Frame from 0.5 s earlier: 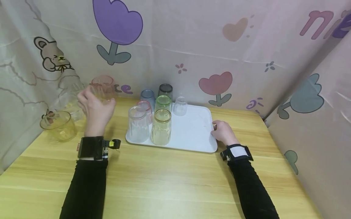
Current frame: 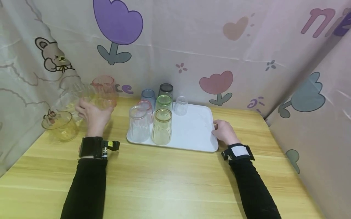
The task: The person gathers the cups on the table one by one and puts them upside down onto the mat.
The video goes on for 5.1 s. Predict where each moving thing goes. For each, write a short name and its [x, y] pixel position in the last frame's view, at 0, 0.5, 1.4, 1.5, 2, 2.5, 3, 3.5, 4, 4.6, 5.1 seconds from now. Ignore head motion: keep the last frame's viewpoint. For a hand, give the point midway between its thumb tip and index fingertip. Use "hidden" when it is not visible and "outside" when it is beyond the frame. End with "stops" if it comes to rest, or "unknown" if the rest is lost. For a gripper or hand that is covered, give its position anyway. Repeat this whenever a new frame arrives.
clear glass tumbler: [100, 108] [98, 109] [99, 103] [101, 100] [119, 93] [141, 92] [162, 95] [179, 105] [186, 108] [199, 92] [194, 98]
left hand: [96, 101] [96, 107] [99, 97] [100, 95] [112, 86] [132, 85] [157, 90] [174, 99] [179, 104] [193, 117] [194, 142]
right hand: [218, 127] [218, 127] [218, 127] [218, 127] [218, 127] [218, 127] [211, 112] [195, 111] [192, 114] [210, 95] [197, 93]

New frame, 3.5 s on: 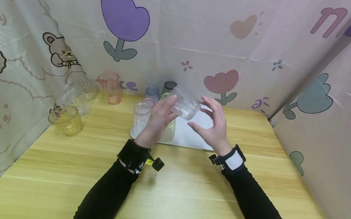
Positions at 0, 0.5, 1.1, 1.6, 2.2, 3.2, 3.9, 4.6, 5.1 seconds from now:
clear glass tumbler: [184, 103] [191, 107] [204, 90] [198, 96] [192, 107] [185, 114] stops
left hand: [179, 97] [184, 102] [197, 116] [198, 141] [189, 147] [188, 147] [187, 116] [128, 82] [109, 87]
right hand: [200, 110] [197, 113] [215, 94] [202, 92] [192, 101] [185, 106] [198, 97] [218, 107] [221, 116]

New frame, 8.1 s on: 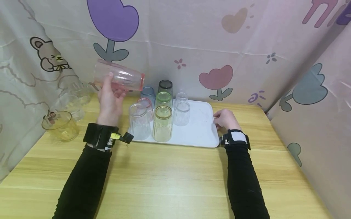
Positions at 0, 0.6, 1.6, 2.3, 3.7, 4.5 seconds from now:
tall pink glass: [120, 77] [133, 79] [165, 86] [169, 88] [198, 106] [188, 121]
left hand: [113, 74] [125, 75] [157, 84] [161, 86] [123, 92] [134, 114]
right hand: [218, 120] [212, 108] [188, 88] [185, 91] [202, 92] [188, 110]

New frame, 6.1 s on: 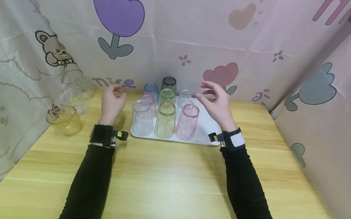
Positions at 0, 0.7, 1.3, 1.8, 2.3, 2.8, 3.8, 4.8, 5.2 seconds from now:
short amber glass: [65, 120] [65, 120] [65, 120] [64, 120] [63, 119] [73, 107] [137, 90] [177, 100] [178, 94]
left hand: [123, 90] [94, 87] [52, 111] [65, 120] [62, 118] [65, 108] [130, 86] [172, 97] [170, 93]
right hand: [203, 88] [218, 111] [219, 118] [221, 121] [222, 121] [222, 122] [221, 110] [185, 96] [185, 90]

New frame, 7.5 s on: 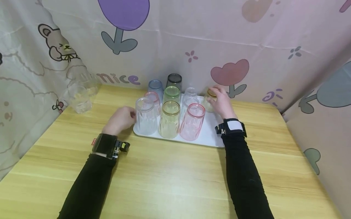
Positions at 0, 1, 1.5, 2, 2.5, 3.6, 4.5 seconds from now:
clear faceted glass: [80, 99] [80, 99] [80, 99] [80, 99] [80, 99] [75, 97] [85, 93]
left hand: [137, 119] [136, 111] [109, 83] [57, 82] [63, 92] [71, 94] [80, 83]
right hand: [213, 92] [211, 79] [190, 99] [201, 102] [224, 106] [229, 121] [229, 121]

